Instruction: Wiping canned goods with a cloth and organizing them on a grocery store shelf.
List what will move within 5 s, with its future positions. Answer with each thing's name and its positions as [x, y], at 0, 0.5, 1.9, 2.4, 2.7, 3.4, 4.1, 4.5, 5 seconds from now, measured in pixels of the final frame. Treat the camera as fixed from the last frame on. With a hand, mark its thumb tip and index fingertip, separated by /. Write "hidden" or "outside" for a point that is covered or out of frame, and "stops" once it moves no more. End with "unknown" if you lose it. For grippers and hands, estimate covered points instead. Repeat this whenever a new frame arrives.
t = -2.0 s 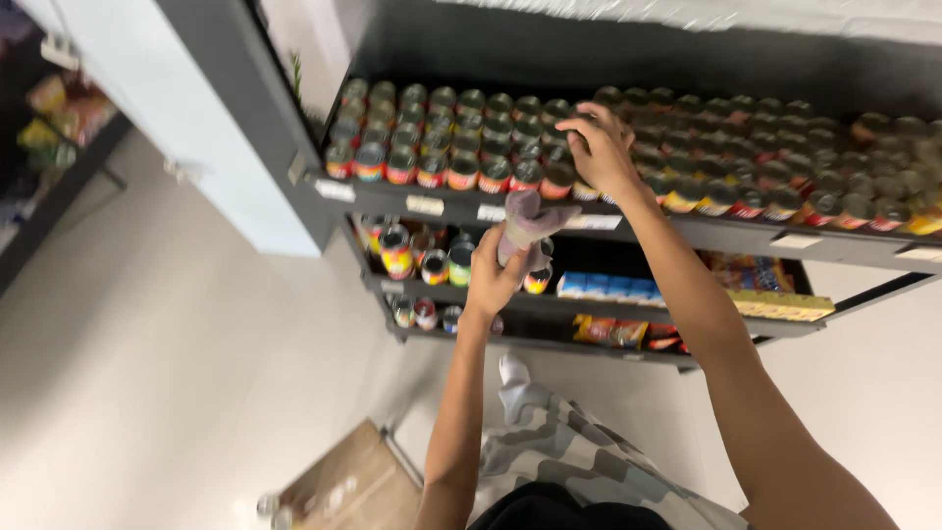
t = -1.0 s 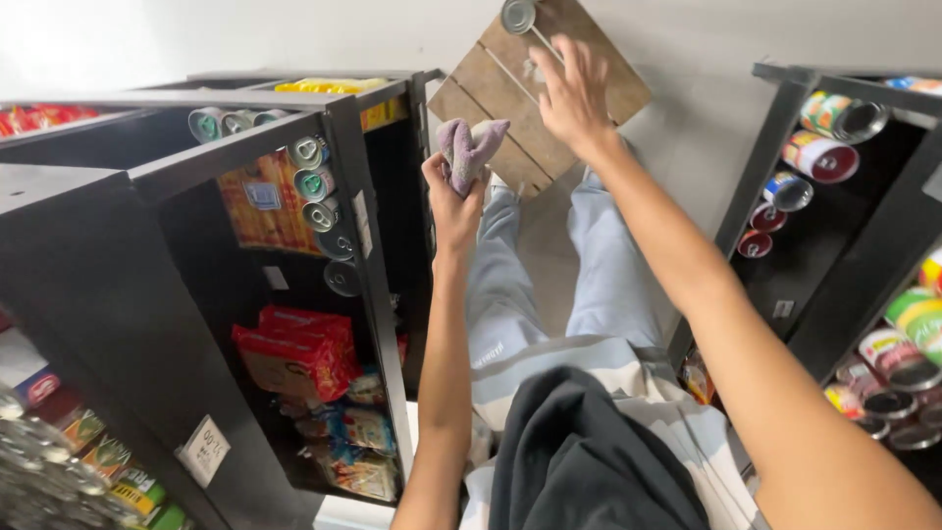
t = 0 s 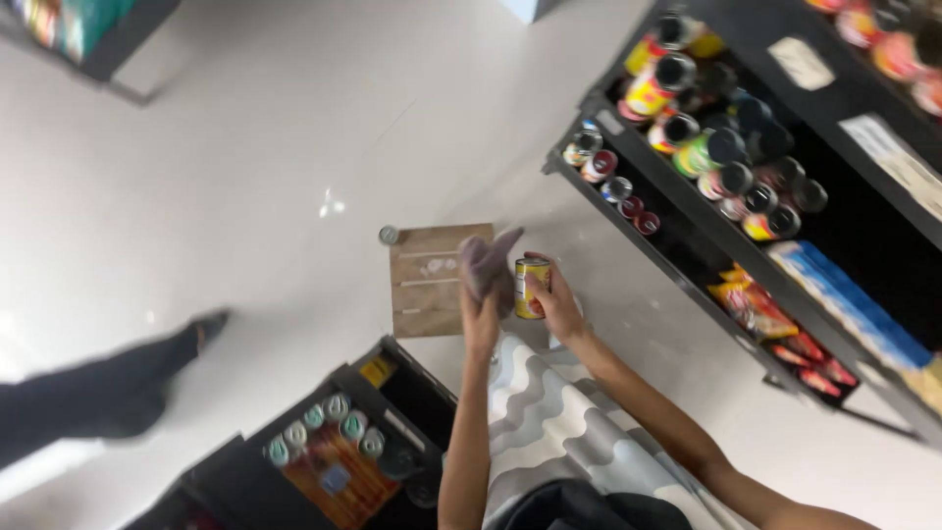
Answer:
purple cleaning cloth: [486, 262] [786, 306] [878, 343] outside outside outside outside outside outside
yellow can with red logo: [533, 287] [729, 331] outside outside outside outside outside outside outside
left hand: [493, 285]/[474, 262] [748, 334]/[780, 305] [854, 344]/[872, 327] [931, 263]/outside outside outside outside outside outside
right hand: [530, 275]/[528, 255] [778, 326]/[770, 311] outside outside outside outside outside outside outside

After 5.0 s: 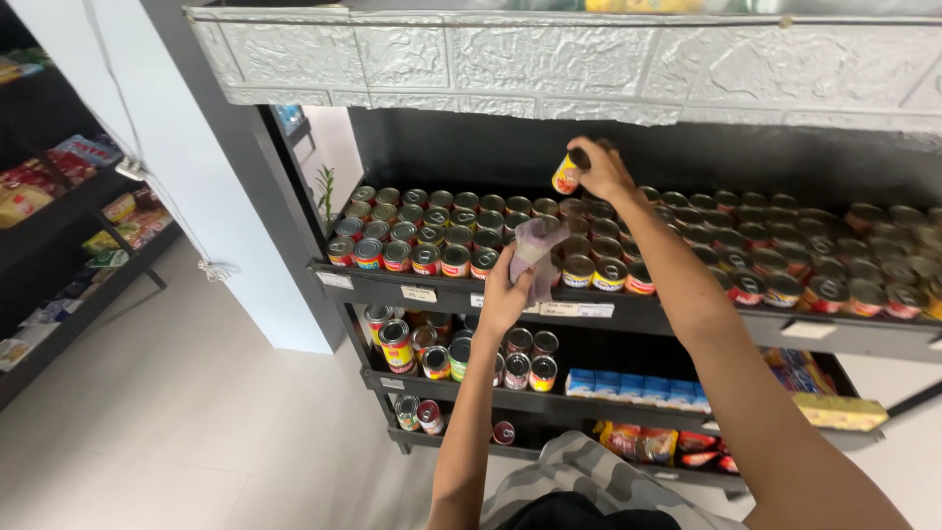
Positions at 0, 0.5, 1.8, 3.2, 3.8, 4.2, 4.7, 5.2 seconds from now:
purple cleaning cloth: [536, 250] [518, 265] outside [344, 529] [522, 482] [584, 416] [612, 381] [584, 267]
yellow can with red logo: [570, 171] [567, 206] hidden hidden hidden hidden hidden hidden
red can: hidden hidden outside outside [547, 465] [679, 375] [675, 260] [671, 202]
left hand: [532, 268]/[526, 241] [514, 279]/[504, 253] outside outside [526, 502]/[514, 465] [591, 414]/[587, 394] [577, 350]/[609, 346] [577, 259]/[575, 244]
right hand: [568, 172]/[571, 143] [569, 203]/[561, 197] outside [352, 474]/[342, 469] [583, 399]/[543, 414] [664, 376]/[623, 373] [645, 312]/[664, 265] [651, 216]/[670, 181]

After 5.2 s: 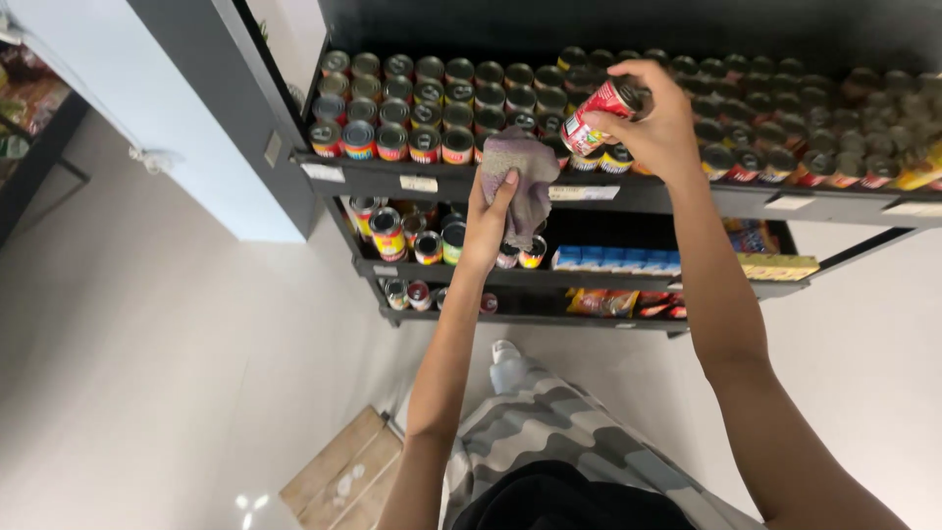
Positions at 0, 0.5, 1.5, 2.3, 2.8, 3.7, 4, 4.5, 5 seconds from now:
purple cleaning cloth: [520, 180] [528, 155] [522, 190] [691, 187] [733, 183] [641, 139] [527, 129] [478, 108] [432, 114]
red can: [603, 115] [572, 42] hidden hidden hidden hidden hidden hidden hidden
yellow pull-tab can: [929, 162] [929, 162] [929, 162] [929, 162] [925, 114] [765, 78] [619, 34] outside [484, 6]
left hand: [511, 173]/[509, 153] [526, 144]/[521, 130] [518, 181]/[514, 165] [695, 186]/[689, 179] [739, 182]/[726, 175] [646, 150]/[635, 137] [532, 140]/[523, 128] [486, 126]/[475, 108] [443, 128]/[429, 110]
right hand: [589, 117]/[611, 72] [561, 44]/[581, 0] [576, 75]/[580, 77] [902, 147]/outside [898, 138]/outside [749, 102]/[792, 28] [604, 62]/outside [508, 24]/outside [480, 40]/outside

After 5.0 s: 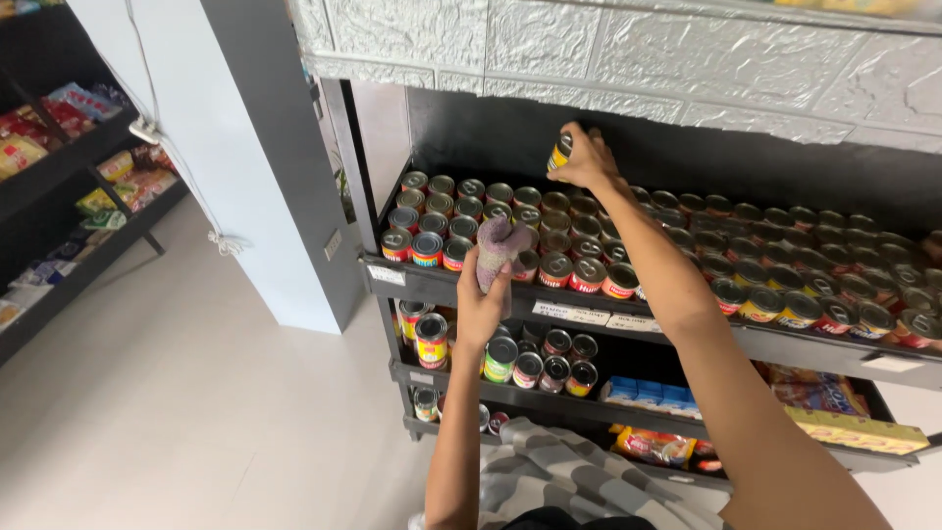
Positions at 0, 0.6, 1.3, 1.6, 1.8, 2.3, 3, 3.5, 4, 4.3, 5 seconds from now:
purple cleaning cloth: [499, 250] [460, 270] [426, 283] [426, 287] [429, 287] [423, 300] [421, 308] [438, 299] [459, 293] [455, 292] [447, 313]
yellow pull-tab can: [561, 152] [534, 152] [502, 172] [489, 180] [489, 180] [489, 180] hidden hidden hidden hidden hidden
yellow and white can: hidden hidden hidden hidden hidden hidden [543, 175] [620, 206] stops
left hand: [508, 265]/[497, 245] [469, 285]/[456, 263] [436, 297]/[427, 281] [435, 300]/[426, 284] [439, 300]/[429, 285] [429, 308]/[419, 293] [425, 310]/[416, 297] [443, 308]/[436, 292] [461, 297]/[456, 285] [456, 294]/[450, 281] [448, 314]/[437, 297]
right hand: [552, 180]/[565, 132] [517, 171]/[543, 137] [471, 175]/[489, 152] [520, 176]/[525, 173] [543, 185]/[545, 183] [547, 191]/[548, 187] [560, 176]/[561, 174] [651, 231]/[643, 218] [572, 192]/[585, 181] [575, 186]/[580, 172] [576, 181]/[581, 180]

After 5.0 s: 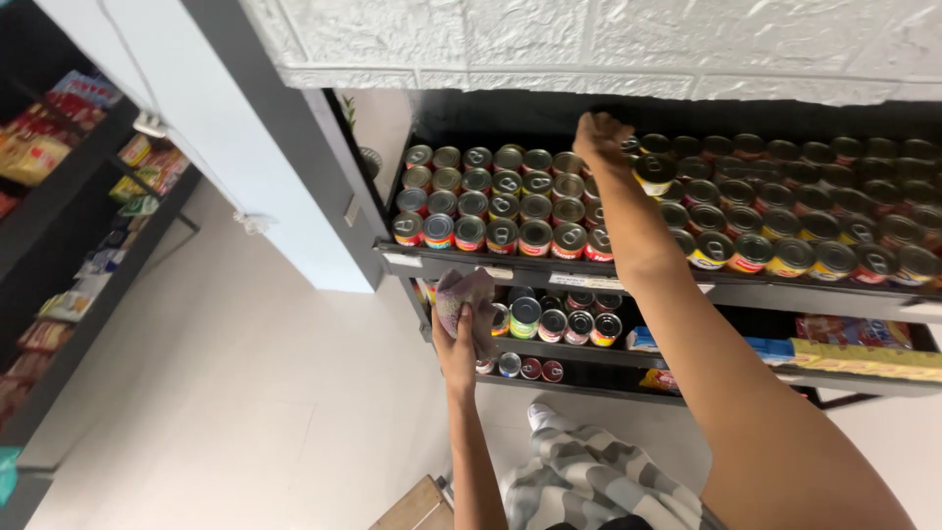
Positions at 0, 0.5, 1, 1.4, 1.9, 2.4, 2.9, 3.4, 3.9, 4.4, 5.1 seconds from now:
purple cleaning cloth: [465, 305] [436, 322] [421, 323] [413, 330] [417, 331] [412, 334] [415, 335] [413, 334] [422, 330] [409, 336] [413, 332]
yellow pull-tab can: hidden hidden hidden [538, 140] [558, 138] [565, 140] [552, 144] [552, 144] [532, 147] [536, 141] hidden
left hand: [466, 306]/[451, 287] [436, 322]/[426, 310] [421, 322]/[412, 310] [410, 329]/[399, 314] [416, 330]/[405, 313] [409, 332]/[398, 315] [410, 334]/[401, 319] [408, 332]/[400, 317] [417, 328]/[409, 314] [405, 336]/[393, 320] [409, 330]/[399, 315]
right hand: [584, 130]/[589, 128] [583, 145]/[590, 146] [512, 151]/[532, 140] [525, 142]/[531, 140] [557, 141]/[567, 133] [560, 142]/[573, 146] [557, 147]/[575, 139] [569, 144]/[576, 139] [550, 152]/[558, 136] [565, 145]/[538, 142] [557, 160]/[535, 163]

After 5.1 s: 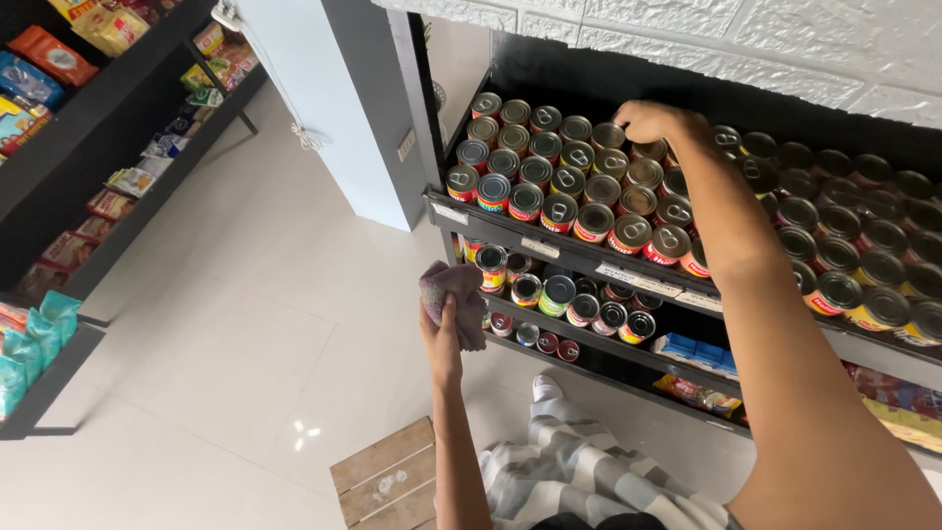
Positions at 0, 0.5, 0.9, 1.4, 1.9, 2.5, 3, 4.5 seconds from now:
purple cleaning cloth: [452, 299] [443, 301] [449, 298] [417, 295] [410, 305] [436, 310] [605, 338] outside
yellow and white can: [758, 177] [743, 176] [698, 93] [559, 94] [580, 109] [604, 128] hidden hidden
left hand: [449, 297]/[441, 278] [440, 299]/[435, 279] [444, 296]/[438, 276] [412, 295]/[407, 279] [406, 303]/[400, 288] [432, 311]/[425, 292] [600, 338]/[598, 311] outside
right hand: [639, 135]/[613, 134] [712, 178]/[713, 134] [678, 122]/[715, 59] [545, 111]/[569, 74] [562, 97]/[589, 104] [591, 143]/[594, 145] [794, 437]/[797, 418] outside

